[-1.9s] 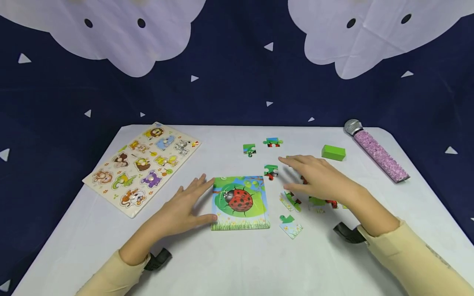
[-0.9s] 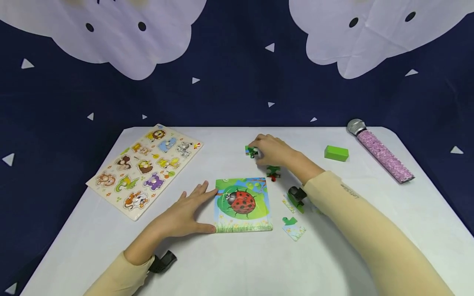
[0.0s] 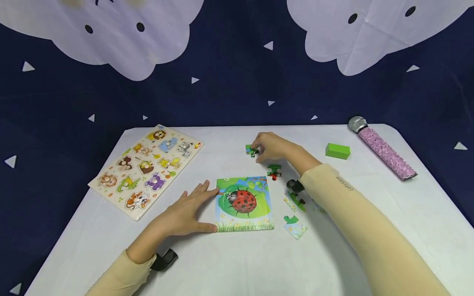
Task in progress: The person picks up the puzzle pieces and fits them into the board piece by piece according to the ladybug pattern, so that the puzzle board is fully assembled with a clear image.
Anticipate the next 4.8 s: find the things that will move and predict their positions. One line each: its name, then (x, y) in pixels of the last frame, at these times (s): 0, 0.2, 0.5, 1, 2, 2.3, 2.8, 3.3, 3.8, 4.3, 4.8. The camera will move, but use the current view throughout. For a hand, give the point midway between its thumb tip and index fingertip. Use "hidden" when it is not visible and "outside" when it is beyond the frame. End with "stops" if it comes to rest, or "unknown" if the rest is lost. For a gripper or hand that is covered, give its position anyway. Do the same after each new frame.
green puzzle piece with ladybug eye: (252, 150) (252, 151) (251, 150) (252, 150) (252, 152) (252, 152) (252, 154) (248, 167) (234, 186) stops
right hand: (254, 155) (254, 155) (254, 154) (253, 153) (255, 151) (254, 152) (255, 156) (251, 167) (239, 186) (233, 190) (230, 190)

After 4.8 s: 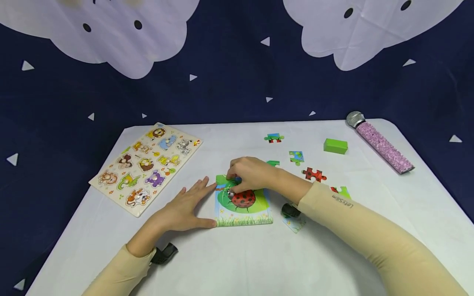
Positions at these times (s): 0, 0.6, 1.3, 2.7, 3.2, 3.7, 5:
right hand: (230, 186) (227, 187) (230, 181) (271, 138) (274, 139) (275, 140) (274, 146)

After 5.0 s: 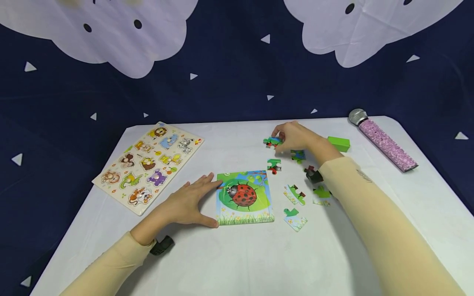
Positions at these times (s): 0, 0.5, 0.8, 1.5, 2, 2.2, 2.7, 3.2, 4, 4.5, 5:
blue, green and red puzzle piece: (273, 142) (262, 158) (254, 168) (246, 180) stops
right hand: (275, 145) (265, 159) (258, 169) (249, 182) (245, 185) stops

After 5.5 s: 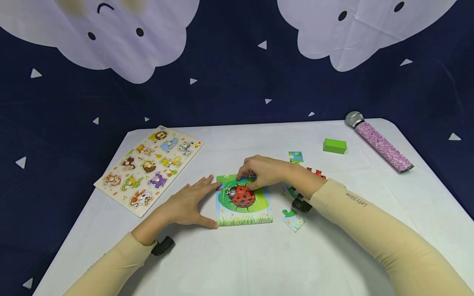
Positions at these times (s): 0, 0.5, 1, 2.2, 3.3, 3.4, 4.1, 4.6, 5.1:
right hand: (242, 186) (245, 183) (249, 178) (269, 157) (293, 147) (295, 147) (297, 155) stops

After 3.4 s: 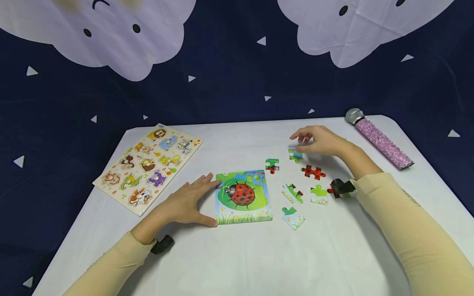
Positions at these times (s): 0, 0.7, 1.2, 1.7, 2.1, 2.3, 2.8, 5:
blue corner puzzle piece with leaves: (295, 155) (295, 154) (295, 154) (295, 155) (294, 154) (291, 155) (274, 163) (256, 178)
right hand: (295, 145) (297, 152) (297, 155) (297, 156) (295, 155) (293, 155) (276, 164) (256, 183)

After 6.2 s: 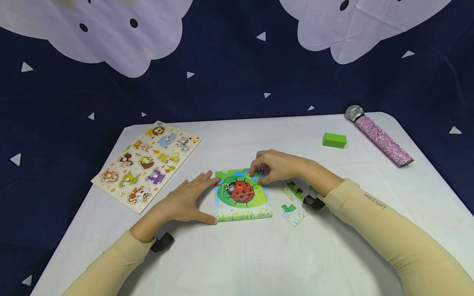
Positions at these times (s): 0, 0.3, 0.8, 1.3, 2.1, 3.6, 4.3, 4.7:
right hand: (255, 182) (255, 182) (264, 165) (276, 157) (275, 163) (274, 164) (274, 166) (273, 167)

